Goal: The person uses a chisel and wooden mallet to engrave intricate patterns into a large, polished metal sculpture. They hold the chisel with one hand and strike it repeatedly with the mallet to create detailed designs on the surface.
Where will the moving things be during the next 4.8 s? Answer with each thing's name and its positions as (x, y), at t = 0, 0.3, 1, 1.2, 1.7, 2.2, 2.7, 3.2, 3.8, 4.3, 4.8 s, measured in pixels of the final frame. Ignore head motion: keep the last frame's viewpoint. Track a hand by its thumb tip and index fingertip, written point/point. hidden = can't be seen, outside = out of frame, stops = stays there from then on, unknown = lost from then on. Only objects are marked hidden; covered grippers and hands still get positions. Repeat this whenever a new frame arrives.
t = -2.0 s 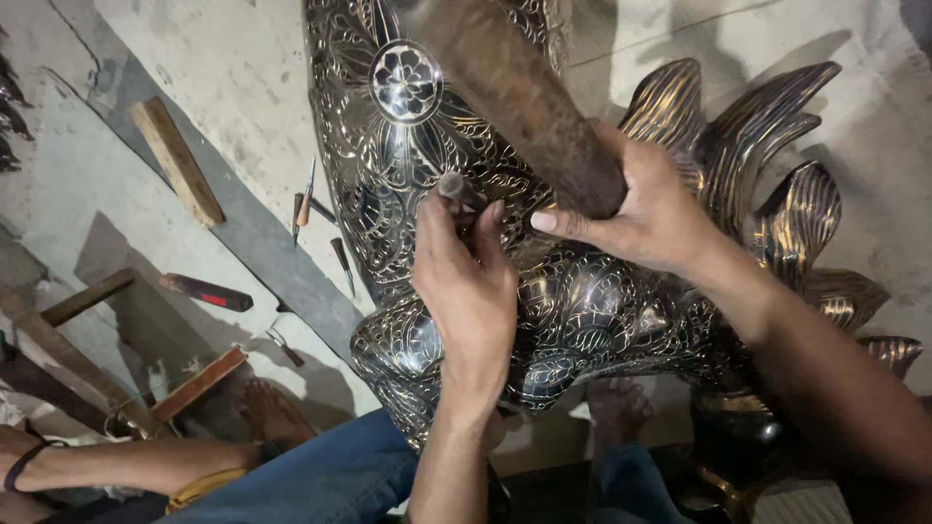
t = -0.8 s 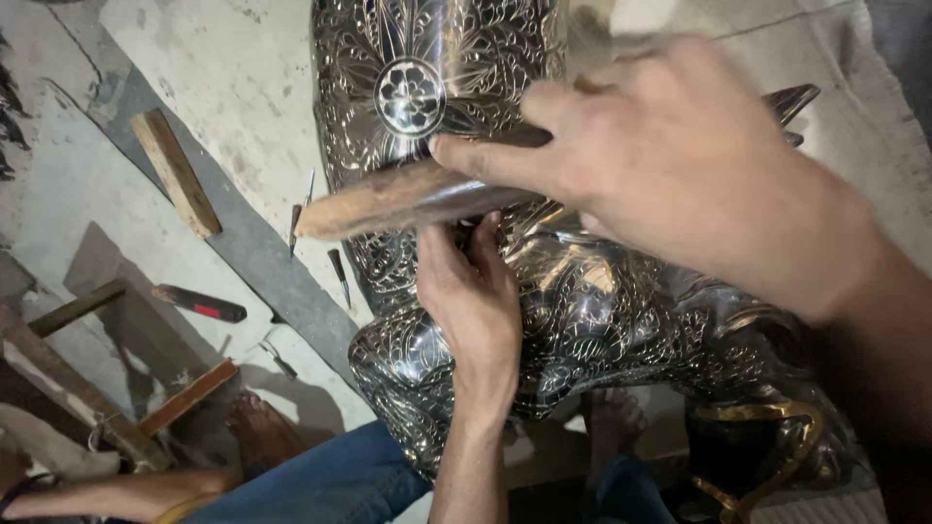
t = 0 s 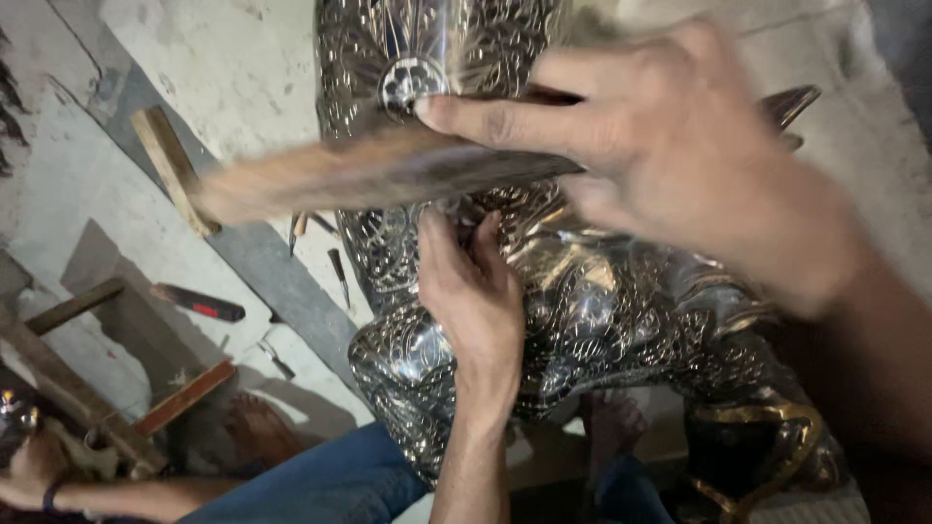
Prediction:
wooden mallet stick: (390, 169) (387, 163) (330, 135) (297, 115) (322, 121) (429, 176) (424, 181) (371, 162) (417, 181) (363, 185) (424, 187)
right hand: (549, 153)/(450, 122) (569, 132)/(456, 118) (510, 91)/(400, 65) (487, 107)/(397, 75) (512, 118)/(434, 75) (531, 130)/(437, 97) (532, 128)/(437, 112) (538, 123)/(442, 111) (492, 148)/(431, 120) (485, 133)/(401, 129) (509, 138)/(426, 121)

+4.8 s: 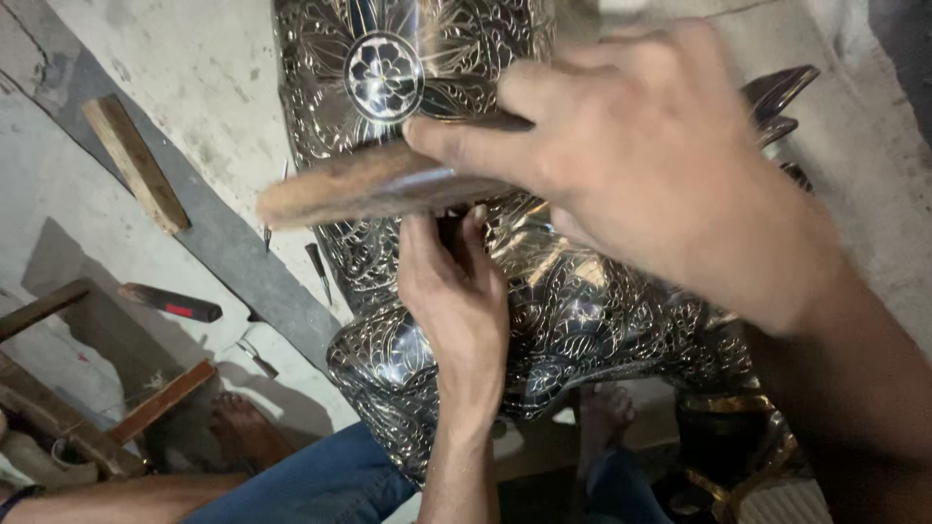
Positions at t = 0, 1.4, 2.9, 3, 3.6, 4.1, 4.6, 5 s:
wooden mallet stick: (400, 180) (388, 169) (391, 163) (404, 169) (419, 153) (363, 115) (385, 153) (413, 172)
small metal engraving chisel: (450, 218) (452, 214) (449, 211) (449, 215) (460, 203) (456, 193) (450, 206) (455, 213)
left hand: (466, 218)/(449, 187) (470, 223)/(455, 198) (466, 225)/(448, 208) (467, 227)/(445, 198) (472, 222)/(455, 191) (476, 220)/(451, 191) (470, 226)/(453, 217) (470, 228)/(448, 203)
right hand: (491, 126)/(400, 109) (560, 140)/(455, 101) (525, 128)/(418, 109) (544, 139)/(446, 117) (524, 117)/(443, 99) (532, 79)/(430, 55) (561, 109)/(439, 103) (549, 124)/(433, 115)

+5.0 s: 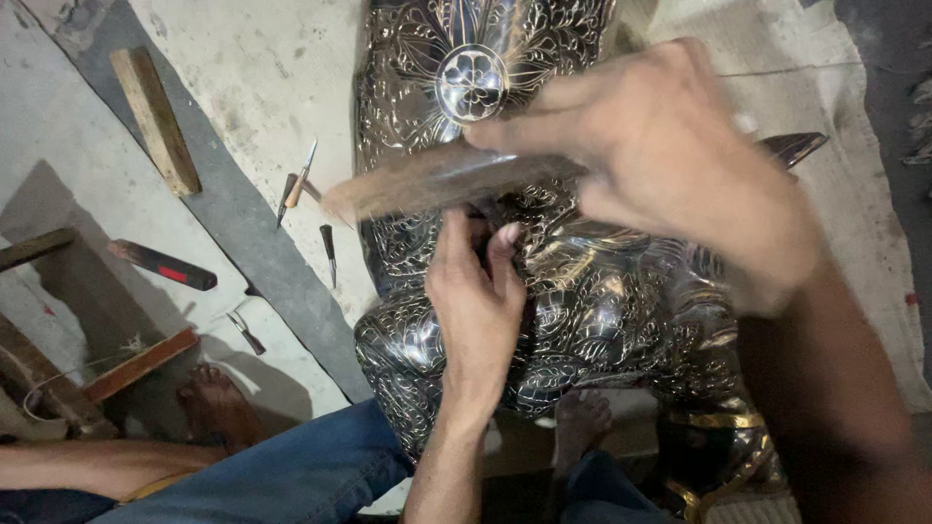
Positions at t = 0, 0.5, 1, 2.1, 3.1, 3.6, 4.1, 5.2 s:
wooden mallet stick: (459, 172) (465, 171) (465, 184) (449, 167) (640, 142) (687, 107) (530, 117) (537, 131)
small metal engraving chisel: (488, 215) (489, 212) (485, 222) (488, 208) (539, 189) (540, 177) (533, 184) (525, 190)
left hand: (499, 231)/(484, 205) (501, 228)/(481, 199) (495, 231)/(476, 193) (493, 230)/(475, 184) (537, 219)/(543, 174) (523, 216)/(530, 164) (501, 219)/(532, 166) (493, 217)/(523, 171)
right hand: (589, 148)/(489, 123) (593, 153)/(502, 114) (577, 134)/(491, 135) (554, 134)/(482, 121) (610, 243)/(651, 183) (626, 153)/(647, 127) (638, 192)/(647, 149) (650, 211)/(646, 187)

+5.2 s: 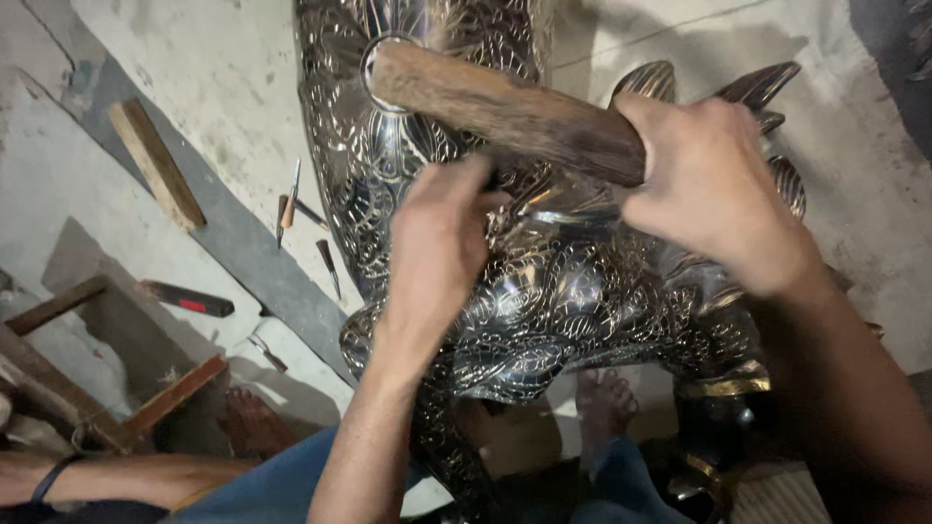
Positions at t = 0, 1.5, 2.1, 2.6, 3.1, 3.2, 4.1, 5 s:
wooden mallet stick: (507, 114) (575, 78) (545, 100) (548, 98) (614, 79) (546, 118) (575, 93) (550, 130)
small metal engraving chisel: (494, 175) (512, 157) (511, 165) (507, 168) (513, 163) (508, 169) (517, 170) (506, 181)
left hand: (467, 207)/(487, 155) (483, 197)/(496, 163) (485, 195)/(500, 167) (482, 194)/(498, 162) (489, 198)/(499, 171) (494, 199)/(499, 170) (486, 204)/(506, 169) (479, 210)/(506, 169)
right hand: (635, 177)/(628, 153) (620, 164)/(639, 108) (634, 182)/(636, 148) (669, 175)/(666, 134) (623, 166)/(647, 154) (635, 179)/(637, 137) (624, 170)/(634, 110) (661, 167)/(668, 141)

